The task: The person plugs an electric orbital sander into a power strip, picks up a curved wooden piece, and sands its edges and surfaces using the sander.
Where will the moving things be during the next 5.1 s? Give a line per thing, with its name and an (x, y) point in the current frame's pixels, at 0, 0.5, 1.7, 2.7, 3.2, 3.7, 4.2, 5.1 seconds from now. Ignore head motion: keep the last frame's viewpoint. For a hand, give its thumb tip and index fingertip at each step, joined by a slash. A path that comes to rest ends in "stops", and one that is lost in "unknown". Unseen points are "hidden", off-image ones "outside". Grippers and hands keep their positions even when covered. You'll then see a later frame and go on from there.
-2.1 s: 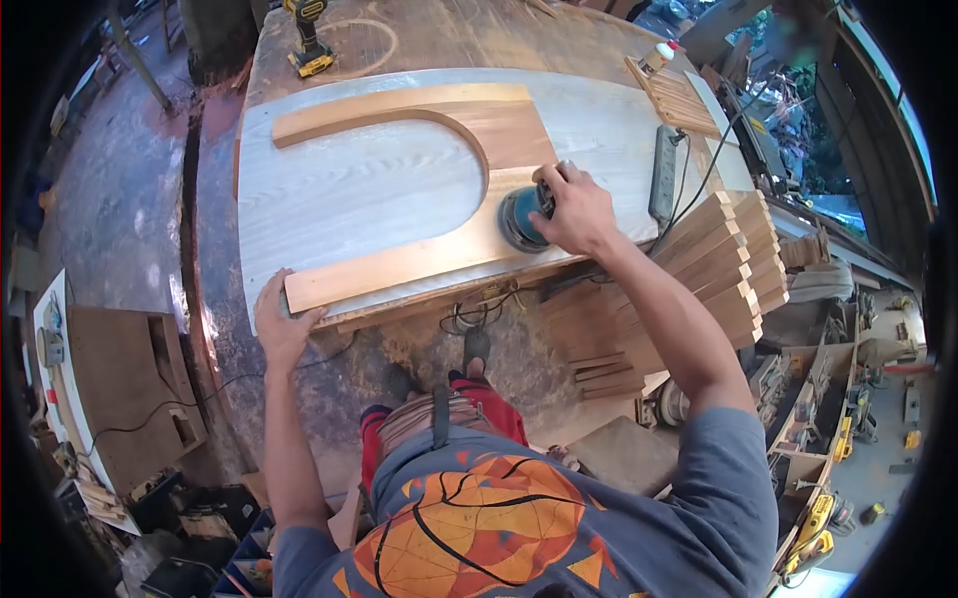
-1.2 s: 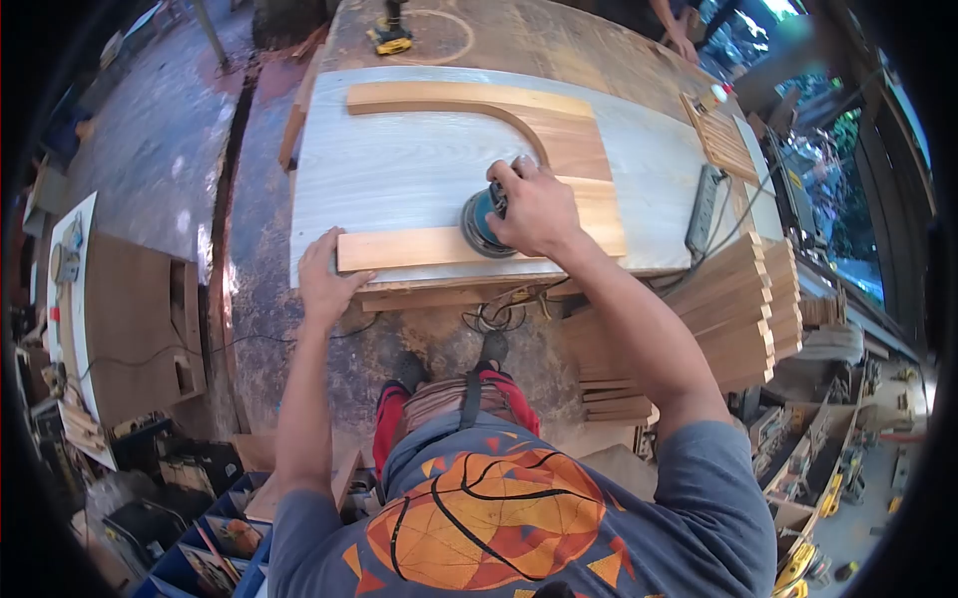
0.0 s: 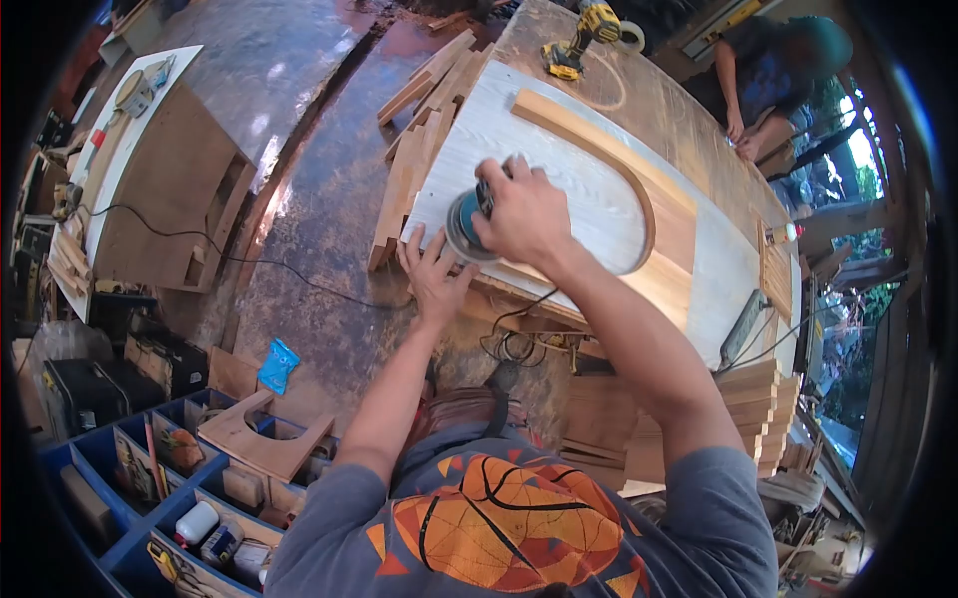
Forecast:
teal orbital sander: (472, 221) (516, 234) (646, 281) (612, 276) (658, 280) (627, 259) (616, 252) (682, 230)
U-shaped wooden piece: (668, 242) (671, 244) (677, 241) (671, 261) stops
left hand: (481, 265)/(460, 242) (478, 262)/(461, 237) (514, 278)/(513, 224) (523, 287)/(519, 229) (660, 312)/(662, 282) (620, 302)/(631, 263) (610, 289)/(599, 252) (662, 299)/(654, 265)
right hand: (481, 212)/(489, 174) (533, 229)/(534, 195) (662, 268)/(670, 245) (622, 269)/(629, 240) (657, 291)/(670, 261) (643, 275)/(646, 247) (637, 279)/(634, 252) (688, 215)/(692, 193)

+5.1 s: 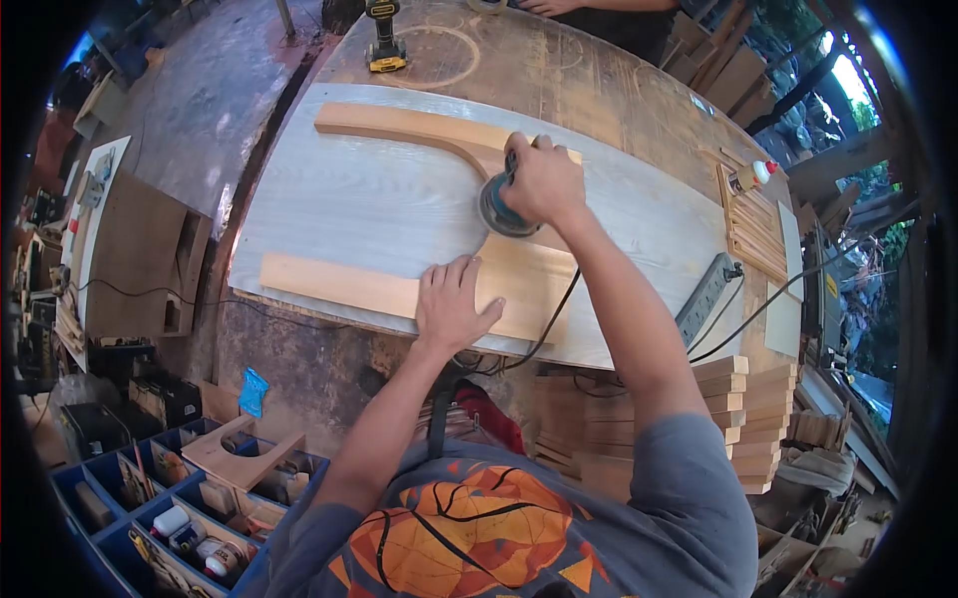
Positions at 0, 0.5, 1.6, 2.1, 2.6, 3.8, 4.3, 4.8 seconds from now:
teal orbital sander: (507, 202) (490, 214) (501, 229) (497, 195) (457, 136) (352, 103) (377, 105) (339, 103)
U-shaped wooden piece: (521, 242) (523, 250) (525, 262) (507, 250) (476, 218) (494, 183) (500, 172) (495, 184)
left hand: (497, 300)/(474, 257) (493, 304)/(464, 251) (488, 335)/(444, 259) (436, 360)/(428, 293) (351, 327)/(353, 278) stops
right hand: (509, 180)/(515, 147) (497, 194)/(498, 163) (492, 202)/(497, 166) (498, 166)/(511, 133) (458, 106)/(479, 84) (346, 68)/(360, 50) (373, 76)/(390, 58) (332, 80)/(343, 57)

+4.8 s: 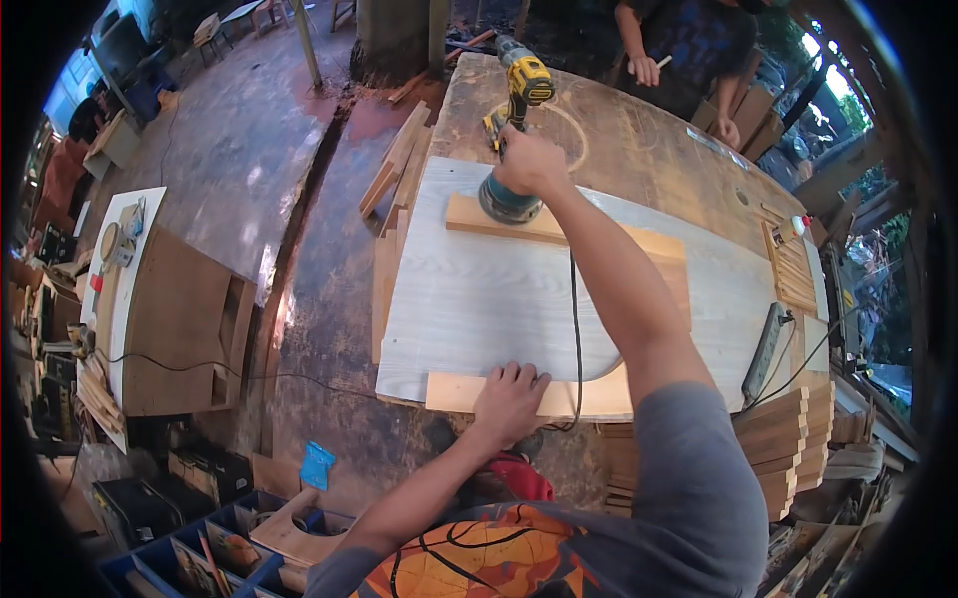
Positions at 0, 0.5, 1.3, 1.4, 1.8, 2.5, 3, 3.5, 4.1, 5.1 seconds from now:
teal orbital sander: (509, 196) (473, 193) (551, 192) (569, 196) (569, 206) (611, 206) (625, 233) (618, 219) (494, 202) (659, 261)
U-shaped wooden piece: (672, 292) (659, 287) (674, 266) (634, 360) (637, 351) (648, 341) (655, 341) (656, 330) (664, 306) (662, 320)
right hand: (503, 169)/(507, 143) (467, 166)/(467, 137) (546, 164)/(551, 139) (566, 165)/(572, 142) (568, 181)/(572, 158) (608, 183)/(613, 163) (633, 210)/(633, 186) (623, 192)/(622, 172) (484, 169)/(485, 143) (661, 241)/(660, 215)

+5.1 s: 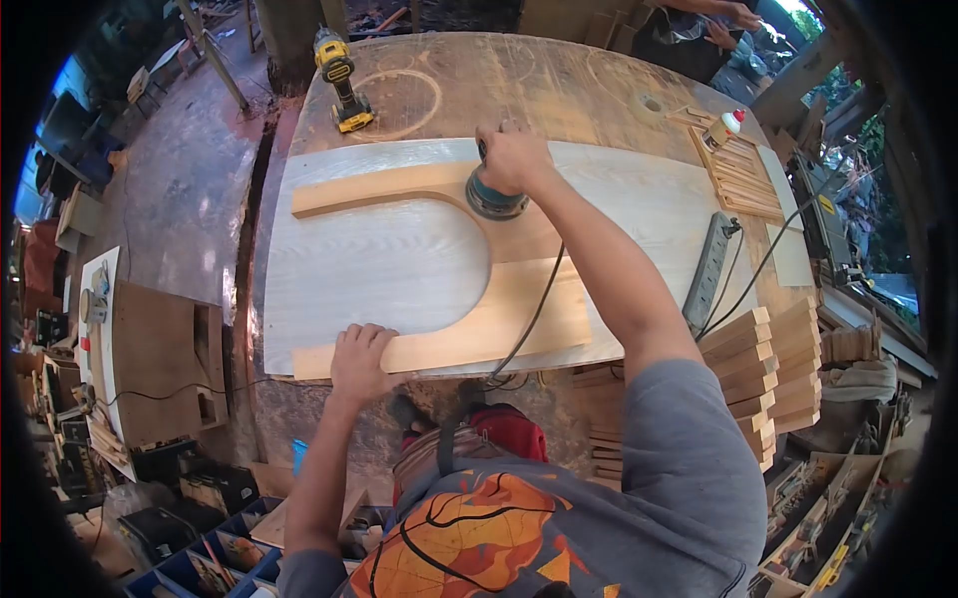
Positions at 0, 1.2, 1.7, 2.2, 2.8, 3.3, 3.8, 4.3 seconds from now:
teal orbital sander: (495, 190) (633, 386) (671, 415) (568, 367) (549, 266) (540, 276) (554, 261) (500, 311)
U-shaped wooden piece: (518, 254) (537, 279) (546, 201) (462, 182) (456, 183) (471, 165) (524, 179) (514, 195)
left hand: (414, 376)/(393, 334) (402, 391)/(406, 340) (306, 207)/(309, 178) (351, 289)/(330, 273) (378, 282)/(347, 262) (378, 257)/(350, 231) (418, 411)/(381, 356) (445, 406)/(422, 368)
right hand: (488, 167)/(486, 141) (643, 404)/(693, 336) (681, 427)/(713, 379) (581, 374)/(597, 322) (557, 252)/(559, 220) (549, 266)/(548, 234) (564, 236)/(569, 213) (511, 302)/(513, 269)

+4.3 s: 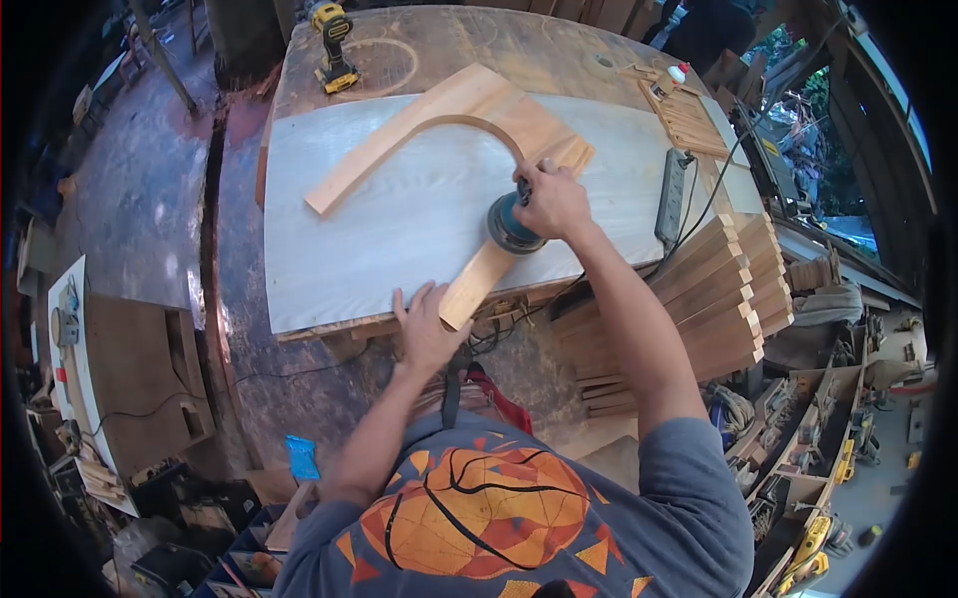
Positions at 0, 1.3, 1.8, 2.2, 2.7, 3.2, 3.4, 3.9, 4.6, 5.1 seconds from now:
teal orbital sander: (516, 220) (359, 269) (355, 274) (391, 240) (408, 240) (425, 215) (419, 238) (499, 182) (525, 155) (533, 162)
U-shaped wooden piece: (516, 123) (495, 141) (504, 142) (513, 147) (514, 141) (521, 142) (524, 142) (521, 116) (512, 102) (510, 119)
left hand: (470, 326)/(445, 289) (393, 313)/(364, 290) (395, 314)/(364, 286) (396, 312)/(363, 282) (400, 302)/(367, 275) unknown
right hand: (526, 210)/(523, 182) (359, 256)/(352, 232) (352, 257)/(348, 234) (390, 223)/(383, 201) (416, 227)/(406, 205) (425, 193)/(422, 174) (419, 227)/(415, 201) (504, 162)/(501, 141) (526, 140)/(517, 119) (532, 149)/(527, 128)

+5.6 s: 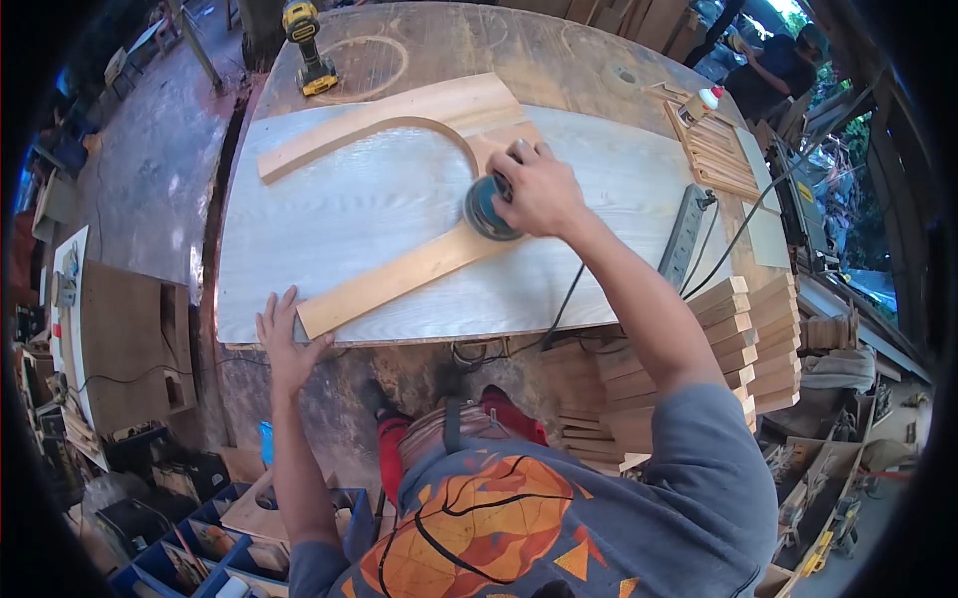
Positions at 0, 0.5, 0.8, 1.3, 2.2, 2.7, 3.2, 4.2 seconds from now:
teal orbital sander: (493, 205) (495, 210) (508, 243) (483, 187) (488, 182) (482, 182) (481, 176) (448, 101)
U-shaped wooden piece: (488, 149) (493, 137) (505, 155) (502, 221) (508, 219) (506, 218) (505, 217) (488, 172)
left hand: (334, 337)/(306, 302) (341, 333)/(296, 293) (437, 291)/(399, 252) (417, 328)/(391, 292) (418, 324)/(392, 290) (416, 323)/(393, 288) stops
right hand: (498, 197)/(497, 169) (497, 188)/(489, 162) (511, 225)/(503, 194) (480, 168)/(480, 141) (490, 162)/(487, 139) (483, 163)/(481, 137) (479, 161)/(479, 137) (443, 77)/(448, 57)

